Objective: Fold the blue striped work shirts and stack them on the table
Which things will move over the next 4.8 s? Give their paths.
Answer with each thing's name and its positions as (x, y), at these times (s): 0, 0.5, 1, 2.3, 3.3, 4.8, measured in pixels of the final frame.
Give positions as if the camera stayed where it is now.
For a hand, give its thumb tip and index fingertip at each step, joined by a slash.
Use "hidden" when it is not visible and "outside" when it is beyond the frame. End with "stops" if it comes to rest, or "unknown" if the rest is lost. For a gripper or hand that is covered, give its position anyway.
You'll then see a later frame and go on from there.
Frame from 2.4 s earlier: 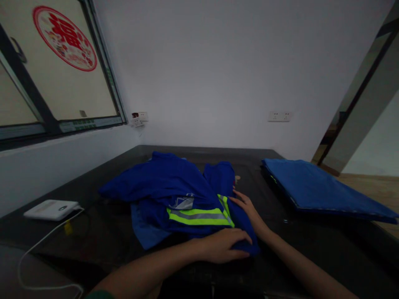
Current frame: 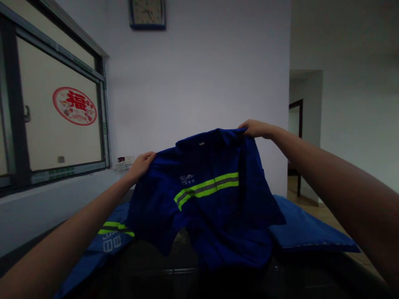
dark blue striped work shirt: (209, 199) (202, 213) (194, 220) (193, 289) (192, 289) (186, 280)
left hand: (159, 155)/(161, 160) (153, 152)/(154, 154) (142, 145)/(145, 149) (165, 232)/(164, 236) (164, 232)/(162, 238) (154, 222)/(152, 223)
right hand: (239, 137)/(238, 139) (252, 161)/(245, 160) (245, 164)/(233, 155) (235, 238)/(234, 238) (232, 242)/(230, 245) (214, 230)/(212, 230)

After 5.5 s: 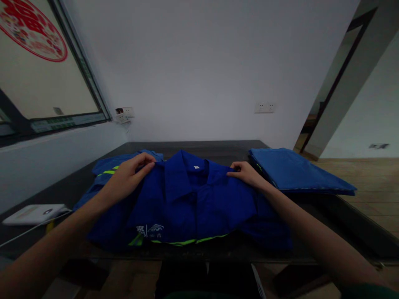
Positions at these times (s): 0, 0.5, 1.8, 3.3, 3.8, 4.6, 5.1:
dark blue striped work shirt: (195, 208) (194, 192) (190, 198) hidden hidden (202, 154) (215, 164)
left hand: (155, 164)/(155, 165) (144, 139)/(146, 141) (142, 133)/(142, 134) unknown
right hand: (226, 173)/(231, 173) (249, 131)/(244, 131) (251, 158)/(249, 155) unknown

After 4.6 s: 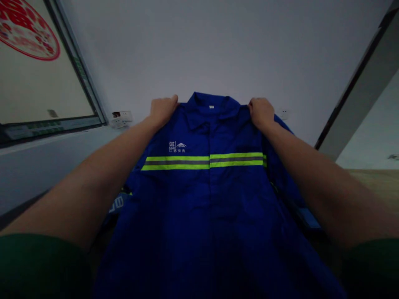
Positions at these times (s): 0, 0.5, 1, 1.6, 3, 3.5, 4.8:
dark blue striped work shirt: (211, 208) (216, 231) (215, 228) (213, 233) (211, 211) (211, 210) (215, 217)
left hand: (179, 106)/(174, 103) (198, 164)/(197, 162) (182, 167)/(184, 164) (197, 196)/(195, 186) outside outside (133, 236)/(149, 228)
right hand: (249, 104)/(252, 107) (225, 163)/(226, 160) (228, 165)/(230, 162) (221, 208)/(221, 194) outside outside outside

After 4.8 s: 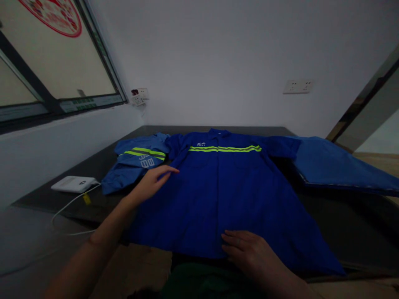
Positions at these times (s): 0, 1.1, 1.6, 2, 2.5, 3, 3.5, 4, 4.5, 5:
dark blue striped work shirt: (219, 187) (219, 187) (221, 182) (220, 180) (219, 178) (219, 177) (217, 173) (217, 176) stops
light blue striped work shirt: (136, 160) (124, 153) stops
left hand: (170, 175)/(178, 173) (156, 145)/(153, 141) (165, 143)/(165, 143) unknown

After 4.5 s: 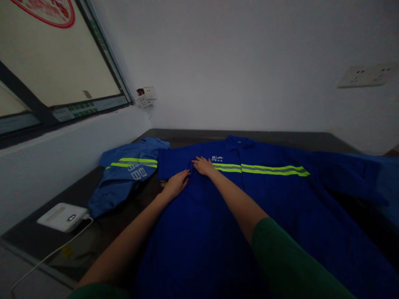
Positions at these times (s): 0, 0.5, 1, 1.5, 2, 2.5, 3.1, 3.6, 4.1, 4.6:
dark blue striped work shirt: (242, 208) (242, 207) (241, 206) (242, 208) (244, 217) (244, 217) (244, 217) (244, 217) (245, 219) (246, 222)
left hand: (188, 180)/(191, 173) (188, 174)/(192, 168) (190, 180)/(191, 175) (186, 187)/(186, 176) (183, 193)/(183, 180) (154, 194)/(158, 190) (171, 189)/(171, 186) (162, 177)/(170, 176) (178, 168)/(179, 168) unknown
right hand: (194, 165)/(192, 162) (198, 166)/(194, 162) (198, 166)/(194, 164) (196, 169)/(193, 162) (192, 176)/(189, 168) (195, 195)/(191, 189) (294, 239)/(280, 231) outside outside outside

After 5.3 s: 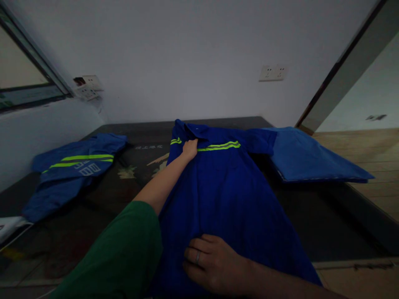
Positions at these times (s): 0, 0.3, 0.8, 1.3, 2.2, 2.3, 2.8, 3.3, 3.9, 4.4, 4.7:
dark blue striped work shirt: (221, 193) (222, 193) (220, 197) (216, 199) (216, 199) (216, 200) (216, 200) (213, 197) (214, 185) (214, 180) (214, 181)
left hand: (194, 146)/(199, 142) (197, 149)/(201, 145) (182, 216)/(193, 197) (158, 288)/(164, 261) (154, 273)/(158, 253) (145, 278)/(155, 255) outside/(164, 284) unknown
right hand: (187, 272)/(192, 273) (190, 280)/(192, 280) (196, 280)/(184, 282) (199, 272)/(176, 285) (186, 259)/(170, 262) (185, 257)/(169, 260) (200, 283)/(184, 284) outside/(193, 295) (221, 152)/(221, 148) (213, 150)/(213, 142) (215, 151)/(214, 141)

